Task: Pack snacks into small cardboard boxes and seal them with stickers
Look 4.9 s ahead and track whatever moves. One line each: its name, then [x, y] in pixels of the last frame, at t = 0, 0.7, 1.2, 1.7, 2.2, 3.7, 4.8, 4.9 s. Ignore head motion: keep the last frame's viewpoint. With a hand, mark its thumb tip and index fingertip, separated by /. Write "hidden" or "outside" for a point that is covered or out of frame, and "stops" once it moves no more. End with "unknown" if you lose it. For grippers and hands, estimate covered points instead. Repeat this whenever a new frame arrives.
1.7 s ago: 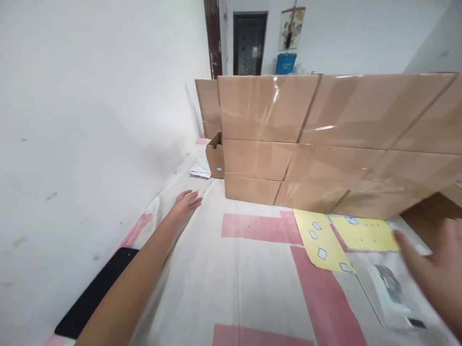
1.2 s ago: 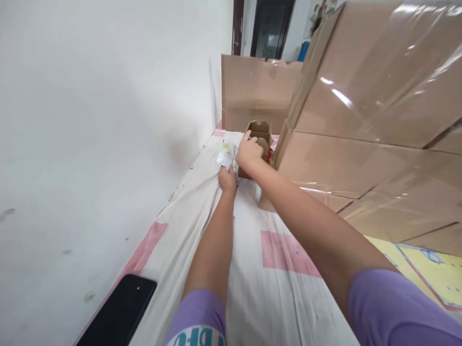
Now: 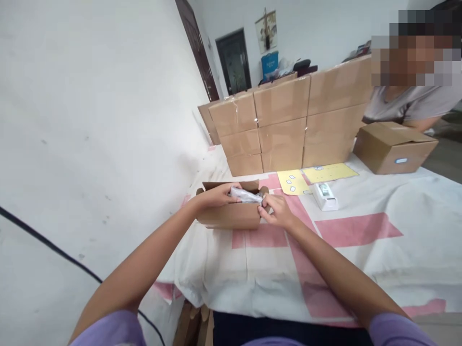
small brown cardboard box: [230, 209] [237, 204] [242, 213] [240, 209] [240, 210] [239, 209] [241, 213] [242, 213]
white snack pouch: [244, 196] [255, 198] [253, 198] [241, 176] [245, 191] [238, 201] hidden hidden
left hand: [245, 200]/[245, 197] [246, 202]/[256, 197] [237, 200]/[251, 199] [233, 164]/[228, 148] [246, 181]/[244, 186] [213, 213]/[216, 213] [221, 210]/[231, 205] [223, 210]/[235, 203]
right hand: [261, 206]/[266, 209] [271, 203]/[271, 209] [266, 205]/[264, 207] [270, 200]/[271, 200] [267, 203]/[268, 202] [265, 192]/[258, 182] [257, 201]/[252, 199] [257, 200]/[252, 198]

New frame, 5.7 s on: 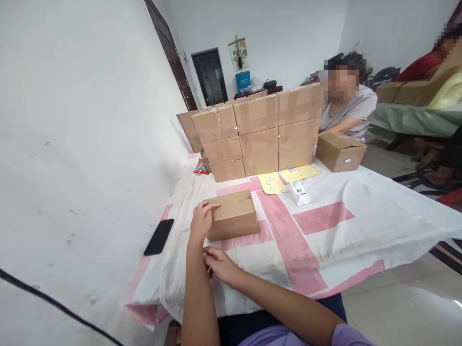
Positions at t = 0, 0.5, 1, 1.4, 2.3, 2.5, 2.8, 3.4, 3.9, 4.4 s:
right hand: [198, 256]/[194, 257] [202, 241]/[202, 249] [203, 244]/[203, 249] [243, 239]/[242, 244] [287, 178]/[283, 178] [299, 184]/[303, 189] [299, 189]/[303, 191] [300, 184]/[304, 187] [301, 186]/[305, 189] [300, 194]/[305, 197]

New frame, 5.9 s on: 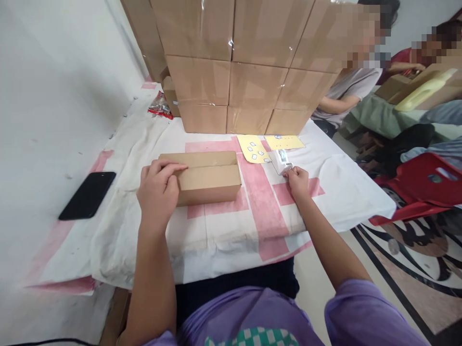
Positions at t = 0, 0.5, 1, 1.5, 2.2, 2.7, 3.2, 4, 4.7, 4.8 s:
small brown cardboard box: [203, 177] [209, 176] [207, 175] [205, 176] [208, 176] [210, 177] [207, 178] [212, 176] [197, 182] [197, 182]
yellow sticker sheet: [253, 149] [253, 149] [253, 149] [253, 149] [253, 149] [253, 149] [253, 149] [247, 152] [253, 160] [253, 160]
small piece of clear tape: hidden [239, 164] [208, 163] [209, 165] [211, 161] [214, 168] [214, 168] [214, 168] hidden hidden
left hand: [170, 178]/[187, 169] [187, 175]/[195, 171] [212, 189]/[204, 170] [216, 190]/[217, 173] [216, 192]/[218, 174] [219, 193]/[220, 175] [299, 202]/[299, 199] [214, 160]/[207, 138] [204, 165]/[208, 157] [204, 166]/[209, 157]
right hand: [287, 172]/[298, 179] [243, 160]/[257, 161] [208, 164]/[220, 158] [210, 165]/[220, 155] [213, 160]/[219, 147] [239, 137]/[246, 133] [267, 135]/[265, 137] [257, 163]/[255, 166] [242, 187]/[242, 186] [239, 191]/[240, 189]

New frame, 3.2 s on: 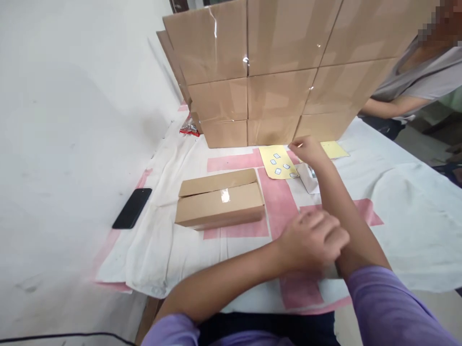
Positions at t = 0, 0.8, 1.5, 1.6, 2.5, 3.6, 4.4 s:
small brown cardboard box: [221, 199] [226, 197] [214, 200] stops
yellow sticker sheet: [277, 162] [265, 168] [272, 177] [272, 177] [272, 177] [272, 177] [242, 168]
left hand: [334, 240]/[334, 234] [220, 187]/[211, 166] [214, 189]/[220, 178] stops
right hand: [291, 146]/[289, 149] [278, 181]/[276, 183] [256, 213]/[258, 209] [253, 216]/[255, 213] [248, 219]/[251, 217] [248, 211]/[248, 200] [262, 185]/[257, 179]

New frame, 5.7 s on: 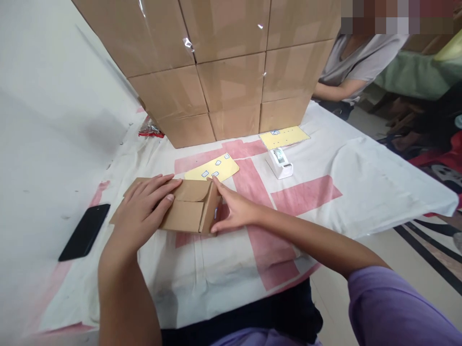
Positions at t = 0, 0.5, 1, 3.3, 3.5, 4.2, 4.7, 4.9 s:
small brown cardboard box: [180, 205] [206, 201] [387, 140] [328, 97] stops
yellow sticker sheet: [214, 170] [214, 170] [216, 170] [215, 228] [215, 228] [218, 196] [224, 152] [229, 147]
small brown cardboard box: hidden hidden hidden [363, 194] [410, 218] [334, 194] [320, 185] [310, 180]
red snack packet: [150, 129] [150, 129] [150, 129] [272, 247] [294, 251] [284, 241] stops
small piece of clear tape: hidden [212, 187] [397, 121] hidden hidden hidden hidden hidden
left hand: [170, 195]/[180, 182] [149, 183]/[154, 162] [214, 190]/[218, 177] [229, 282]/[233, 263] [256, 265]/[269, 247] [229, 218]/[229, 198] [242, 156]/[241, 149] [247, 152]/[245, 145]
right hand: [214, 232]/[212, 172] [245, 236]/[248, 176] [379, 143]/[430, 113] [417, 281]/[458, 263] outside [391, 213]/[404, 224] [370, 199]/[379, 210] [355, 195]/[365, 205]

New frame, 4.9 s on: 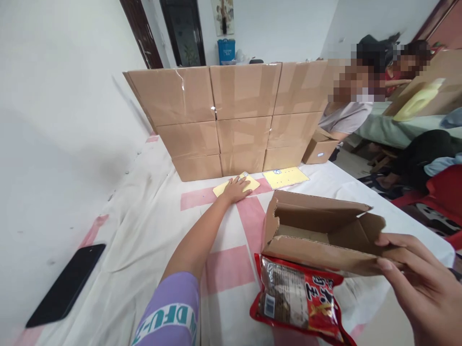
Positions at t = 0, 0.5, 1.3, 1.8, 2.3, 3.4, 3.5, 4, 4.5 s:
yellow sticker sheet: [237, 185] [246, 196] [255, 190] stops
small brown cardboard box: [323, 234] [310, 227] [315, 229] [299, 244] [273, 244] [278, 253] [274, 251] [269, 247] [263, 250]
red snack packet: [300, 300] [300, 300] [300, 300] [300, 308] [290, 318] [270, 232] [270, 232] hidden hidden
left hand: [252, 191]/[250, 182] [255, 188]/[252, 185] [250, 244]/[250, 249] [260, 290]/[255, 293] [252, 314]/[249, 289] [242, 215]/[249, 203] [237, 220]/[246, 204] [253, 244]/[257, 245] [233, 240]/[221, 203]
right hand: [369, 258]/[379, 267] [355, 248]/[363, 258] [370, 245]/[370, 257] [356, 247]/[348, 258] [324, 238]/[317, 249] [329, 243]/[314, 243] [323, 241]/[313, 218] [316, 240]/[296, 231] [303, 235]/[316, 205]

